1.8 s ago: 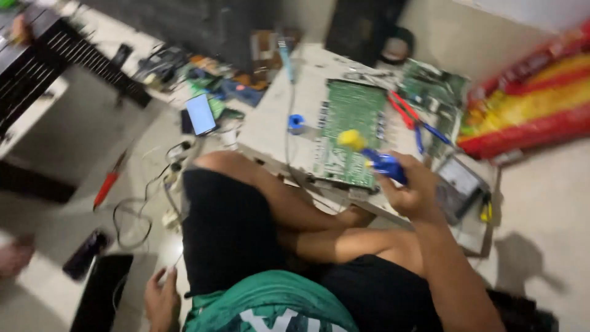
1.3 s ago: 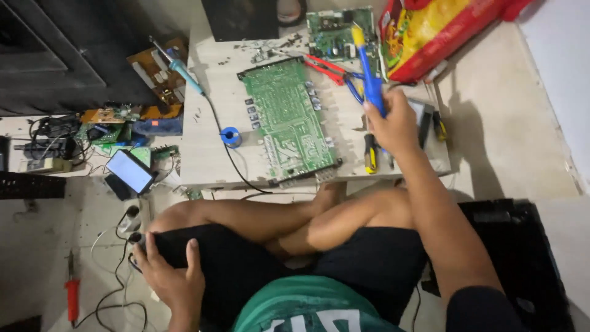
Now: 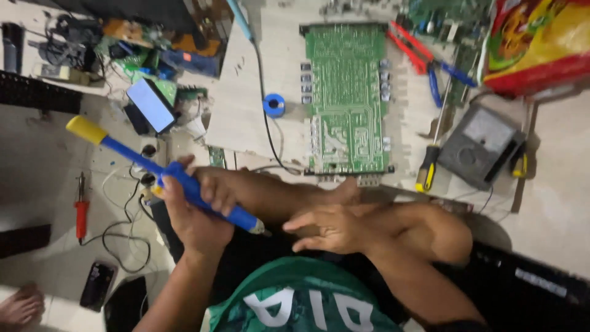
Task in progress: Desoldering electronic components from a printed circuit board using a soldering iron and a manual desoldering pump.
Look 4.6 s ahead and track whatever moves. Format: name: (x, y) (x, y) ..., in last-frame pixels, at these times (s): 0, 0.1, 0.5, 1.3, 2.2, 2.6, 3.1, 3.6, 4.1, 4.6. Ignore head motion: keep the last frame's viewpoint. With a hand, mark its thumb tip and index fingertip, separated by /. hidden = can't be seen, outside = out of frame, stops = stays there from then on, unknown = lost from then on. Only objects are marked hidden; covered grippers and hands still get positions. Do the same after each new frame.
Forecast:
blue and yellow desoldering pump: (177, 178) (190, 178) (205, 170) (183, 125) (194, 117) (286, 195) (133, 165) (248, 212) (275, 243) (323, 243)
light blue soldering iron: (238, 15) (238, 15) (238, 15) (238, 15) (351, 56) (453, 135) outside outside (527, 242) (418, 219)
left hand: (162, 183)/(192, 158) (158, 186)/(197, 152) (174, 180)/(216, 151) (156, 115)/(192, 103) (191, 107)/(207, 107) (303, 236)/(297, 198) (168, 152)/(145, 153) (267, 231)/(270, 219) (276, 264)/(280, 231) (327, 287)/(317, 228)
right hand: (293, 247)/(286, 224) (281, 247)/(274, 234) (285, 238)/(282, 236) (258, 44)/(261, 38) (355, 88)/(356, 52) (396, 147)/(450, 132) outside outside (549, 259)/(545, 243) (457, 238)/(456, 218)

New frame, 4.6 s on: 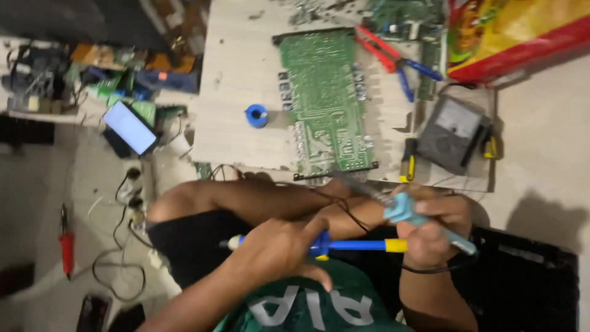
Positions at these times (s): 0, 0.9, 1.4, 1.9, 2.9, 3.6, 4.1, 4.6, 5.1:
blue and yellow desoldering pump: (321, 244) (230, 57) (238, 57) (257, 65) (261, 65) (263, 65) (272, 69) (243, 58) (292, 175)
light blue soldering iron: (406, 210) (388, 130) (360, 130) (352, 133) (351, 132) (351, 132) (353, 134) (406, 120) (389, 150)
left hand: (329, 286)/(313, 231) (236, 73)/(261, 55) (242, 71)/(250, 49) (266, 79)/(267, 53) (270, 79)/(270, 55) (271, 79)/(273, 55) (282, 86)/(281, 61) (262, 81)/(258, 55) (357, 217)/(348, 173)
right hand: (442, 223)/(439, 204) (393, 135)/(401, 129) (364, 129)/(369, 129) (354, 133)/(359, 132) (352, 133)/(357, 132) (352, 133)/(357, 133) (356, 136)/(359, 133) (417, 123)/(418, 123) (408, 151)/(390, 131)

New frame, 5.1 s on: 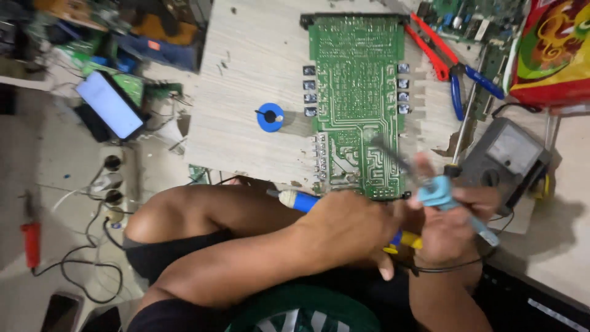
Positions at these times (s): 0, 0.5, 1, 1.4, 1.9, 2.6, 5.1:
blue and yellow desoldering pump: (309, 205) (224, 75) (253, 104) stops
light blue soldering iron: (439, 195) (549, 212) (389, 284) outside outside outside hidden
large green circuit board: (357, 103) (357, 103) (357, 103) (357, 103) (357, 103) (357, 103) (383, 256)
left hand: (388, 276)/(380, 213) (230, 107)/(217, 74) (329, 221)/(333, 204) outside/(91, 247) outside (218, 5)/(211, 1) unknown
right hand: (465, 202)/(442, 168) (547, 214)/(548, 194) (363, 272)/(384, 248) (360, 282)/(362, 247) (475, 232)/(484, 221) (465, 211)/(471, 200) outside

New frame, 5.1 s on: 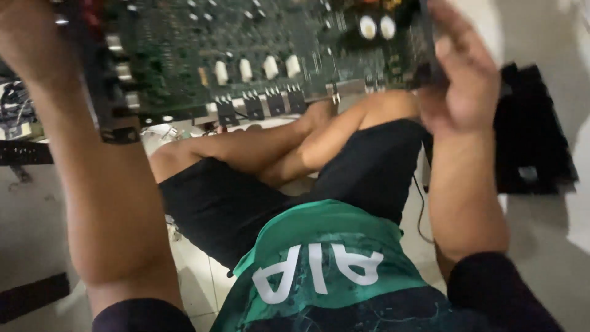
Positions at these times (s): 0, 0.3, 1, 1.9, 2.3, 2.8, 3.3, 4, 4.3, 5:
large green circuit board: (263, 51) (260, 54) (243, 82) (243, 83) (210, 72) (215, 78) (212, 75) (212, 78) (212, 77) (215, 81)
right hand: (441, 48)/(437, 11) (479, 23)/outside (343, 64)/(343, 47) (325, 60)/(327, 52) (308, 47)/(311, 44) (254, 45)/(254, 41) (247, 41)/(251, 44) (254, 46)/(253, 44) (253, 46)/(251, 45) (259, 51)/(258, 44)

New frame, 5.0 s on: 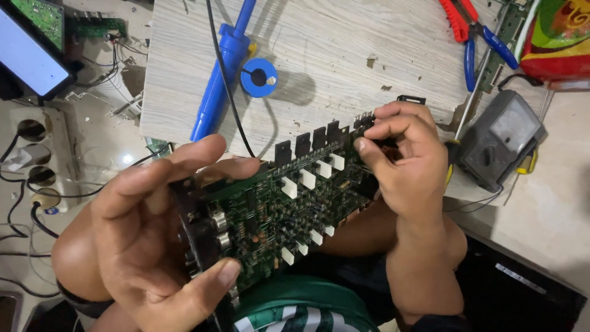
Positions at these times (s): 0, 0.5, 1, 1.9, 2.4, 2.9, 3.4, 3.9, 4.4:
large green circuit board: (295, 205) (314, 201) (319, 203) (318, 199) (342, 219) (327, 241) (362, 298) (363, 275) (489, 151)
left hand: (227, 261)/(156, 172) (219, 244)/(141, 137) (221, 247)/(145, 144) (213, 236)/(142, 123) (206, 200)/(158, 101) (170, 222)/(83, 113) (121, 232)/(38, 110) (164, 152)/(187, 95) (215, 103)/(201, 47)
right hand: (361, 137)/(370, 135) (366, 127)/(368, 121) (360, 131)/(368, 124) (368, 130)/(372, 127) (422, 139)/(423, 158) (435, 154)/(425, 133) (467, 198)/(506, 162) (487, 236)/(507, 202) (539, 168)/(546, 155)

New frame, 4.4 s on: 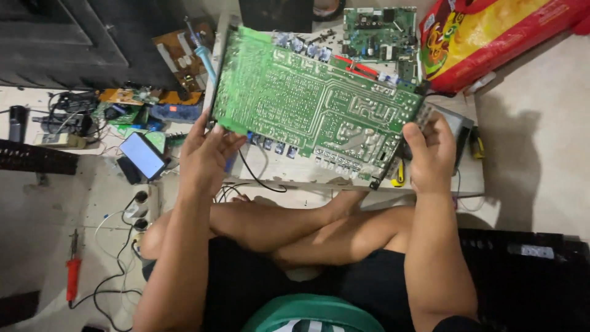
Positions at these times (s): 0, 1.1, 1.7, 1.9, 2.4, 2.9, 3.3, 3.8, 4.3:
light blue soldering iron: (204, 57) (204, 57) (204, 57) (204, 57) (204, 57) (204, 60) (230, 63) (366, 155) (391, 127)
large green circuit board: (313, 103) (309, 97) (310, 104) (304, 102) (301, 112) (311, 116) stops
left hand: (215, 132)/(210, 112) (250, 90)/(243, 90) (256, 82)/(246, 90) (254, 79)/(244, 87) (220, 77)/(221, 72) (214, 70)/(211, 76) (238, 86)/(238, 83) (312, 158)/(302, 146) (260, 130)/(253, 125)
right hand: (410, 126)/(417, 120) (385, 148)/(403, 133) (373, 143)/(394, 143) (365, 145)/(389, 144) (377, 144)/(387, 140) (391, 126)/(393, 127) (368, 133)/(375, 125) (357, 177)/(360, 155) (408, 139)/(403, 127)

